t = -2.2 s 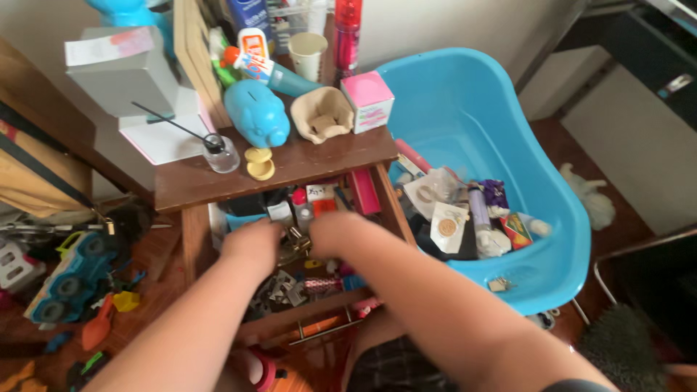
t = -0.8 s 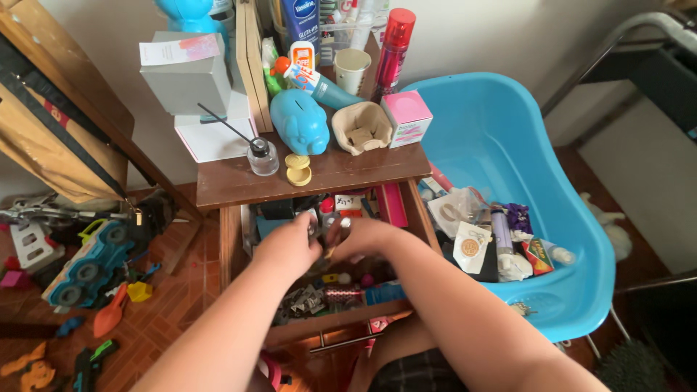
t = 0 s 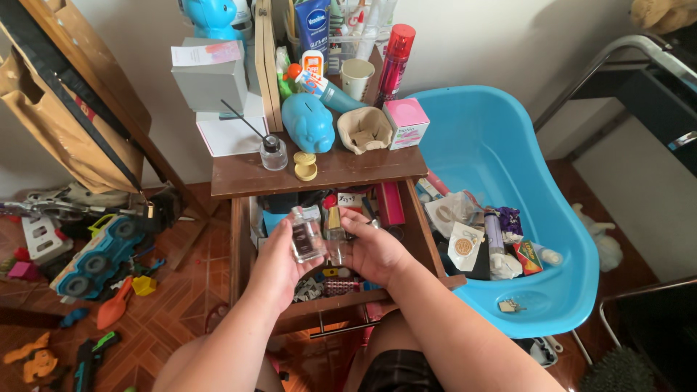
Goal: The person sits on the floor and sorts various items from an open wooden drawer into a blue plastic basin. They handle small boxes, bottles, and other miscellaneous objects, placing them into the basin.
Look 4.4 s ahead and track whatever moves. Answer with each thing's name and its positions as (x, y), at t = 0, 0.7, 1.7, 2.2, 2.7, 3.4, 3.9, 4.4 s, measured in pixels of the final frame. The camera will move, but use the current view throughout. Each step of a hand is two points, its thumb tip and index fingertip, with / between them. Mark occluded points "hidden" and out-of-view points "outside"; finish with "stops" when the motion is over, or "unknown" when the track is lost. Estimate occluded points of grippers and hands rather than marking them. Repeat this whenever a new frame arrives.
square perfume bottle with black label: (306, 237) (323, 241) (472, 208) (501, 231) (488, 263) stops
slim perfume bottle with gold cap: (334, 234) hidden (494, 184) (524, 218) (522, 223) (517, 229) (515, 237) (515, 237)
left hand: (285, 223)/(303, 213) (310, 242)/(319, 217) (346, 261)/(347, 250) (357, 283)/(350, 264) (357, 283)/(350, 266) (366, 282)/(356, 265) (370, 276)/(359, 257) (332, 255)/(321, 276)
right hand: (347, 219)/(333, 209) (339, 225)/(329, 222) (487, 208)/(482, 197) (508, 235)/(514, 228) (513, 227)/(512, 225) (511, 240)/(518, 219) (539, 226)/(541, 215) (423, 210)/(418, 201)

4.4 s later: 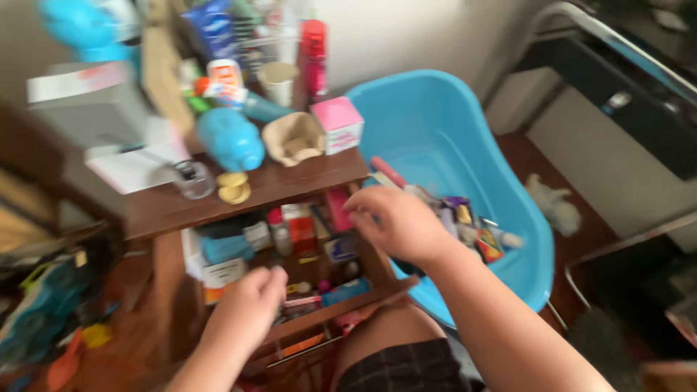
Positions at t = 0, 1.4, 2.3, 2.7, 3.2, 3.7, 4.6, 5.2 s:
orange and white ascorbic acid box: (223, 279) (223, 279) (255, 278) (251, 276) (250, 283) (259, 278) (240, 260) (229, 260)
red medicine box: (302, 234) (302, 234) (305, 239) (306, 241) (304, 248) (311, 241) (319, 243) (320, 249)
white medicine box with blue drops: (296, 211) (296, 211) hidden hidden hidden (300, 224) (292, 242) (283, 243)
left hand: (277, 278)/(272, 301) (269, 331)/(271, 329) (251, 295)/(262, 250) (268, 305)/(242, 248) (264, 317)/(250, 259) (274, 307)/(254, 259) (258, 271)/(225, 244) (263, 275)/(211, 246)
right hand: (360, 219)/(353, 211) (306, 329)/(284, 315) (300, 240)/(303, 224) (314, 244)/(300, 207) (312, 257)/(300, 217) (314, 266)/(309, 210) (320, 228)/(294, 227) (321, 240)/(291, 235)

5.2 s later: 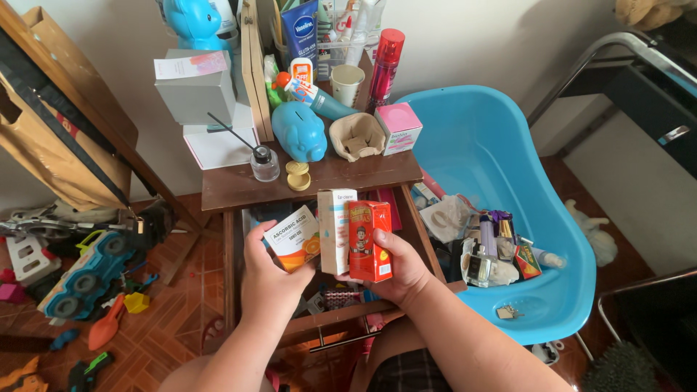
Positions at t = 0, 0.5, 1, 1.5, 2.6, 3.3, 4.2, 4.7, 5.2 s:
orange and white ascorbic acid box: (293, 238) (312, 259) (334, 242) (351, 227) (470, 171) (441, 167) (446, 173) stops
red medicine box: (369, 241) (363, 251) (404, 243) (419, 237) (491, 181) (420, 189) stops
white medicine box with blue drops: (335, 231) (328, 246) (371, 234) (386, 225) (475, 160) (416, 169) (422, 171) stops
left hand: (317, 258)/(271, 225) (325, 282)/(304, 231) (327, 266)/(286, 218) (346, 282)/(336, 261) (325, 305)/(321, 295) (322, 301)/(320, 294) (335, 324)/(339, 292) (339, 322)/(332, 289) (330, 311)/(332, 291)
right hand: (378, 231)/(344, 225) (370, 238)/(330, 240) (434, 225)/(355, 202) (457, 226)/(373, 187) (492, 181)/(490, 152) (422, 189)/(435, 164) (373, 317)/(345, 287) (368, 327)/(373, 320) (360, 330)/(374, 329)

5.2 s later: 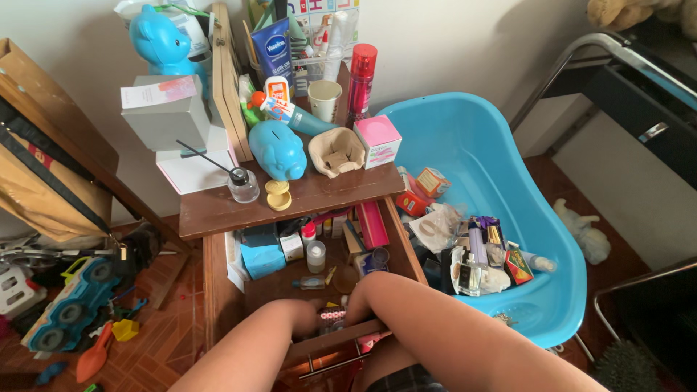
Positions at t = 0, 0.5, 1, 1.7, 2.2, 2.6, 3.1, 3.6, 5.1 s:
pink hairbrush: (333, 315) (331, 313) (323, 307) (293, 270) (295, 270) (299, 262) (311, 261) (326, 249) (449, 220)
blue and white carton: hidden hidden (368, 309) (322, 277) (323, 281) (328, 272) (341, 280) (350, 276) (445, 198)
small clear plastic cup: hidden hidden hidden (259, 247) (263, 256) (280, 257) (292, 269) (302, 260) hidden
left hand: (326, 325)/(328, 304) (332, 331)/(323, 305) (321, 333)/(323, 298) (263, 261)/(249, 237) (270, 261)/(256, 253) (272, 256)/(268, 249) (276, 260)/(284, 256) (285, 258)/(290, 256) (443, 284)/(425, 249)
right hand: (356, 343)/(368, 341) (347, 336)/(360, 335) (345, 325)/(355, 314) (313, 238)/(285, 263) (311, 244)/(282, 268) (318, 230)/(290, 250) (342, 246)/(312, 257) (356, 238)/(304, 245) (459, 185)/(446, 189)

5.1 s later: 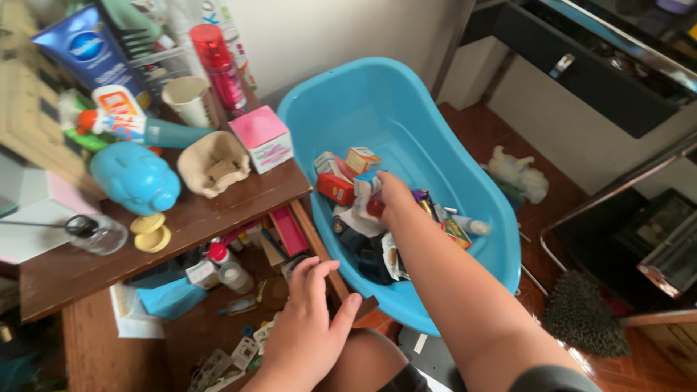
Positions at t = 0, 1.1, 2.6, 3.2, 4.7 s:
black pouch bundle: hidden (139, 284) (165, 337) (239, 310) (359, 218)
pink leather wallet: hidden hidden (181, 264) (181, 264) (220, 321)
left hand: (353, 298)/(331, 260) (200, 276)/(146, 257) (185, 370)/(160, 324) (253, 350)/(214, 295) (218, 312)/(206, 297)
right hand: (377, 165)/(367, 172) (187, 374)/(206, 357) (215, 299)/(228, 291) (233, 269)/(216, 283) (365, 194)/(353, 199)

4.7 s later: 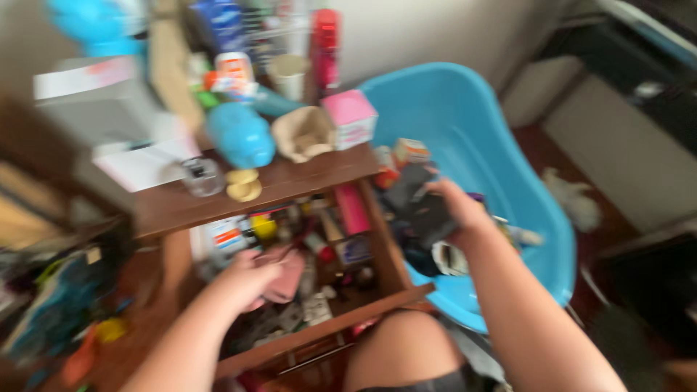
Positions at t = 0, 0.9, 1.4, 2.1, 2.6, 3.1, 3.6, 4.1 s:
black pouch bundle: (420, 205) (464, 199) (449, 199) (436, 210) stops
pink leather wallet: (282, 274) (430, 188) (418, 193) (409, 216) stops
small translucent white bottle: (299, 252) (299, 252) (299, 252) (299, 252) (299, 252) (304, 263) stops
left hand: (281, 266)/(267, 253) (430, 200)/(412, 168) (439, 223)/(402, 184) (368, 255)/(383, 247) (225, 329)/(237, 331) (280, 302)/(262, 235) (279, 301)/(264, 240) (268, 309)/(265, 245)
right hand: (431, 183)/(415, 188) (475, 181)/(472, 172) (450, 188)/(453, 179) (422, 189)/(427, 175) (300, 274)/(301, 257) (299, 309)/(291, 263) (300, 303)/(296, 269) (299, 284)/(291, 262)

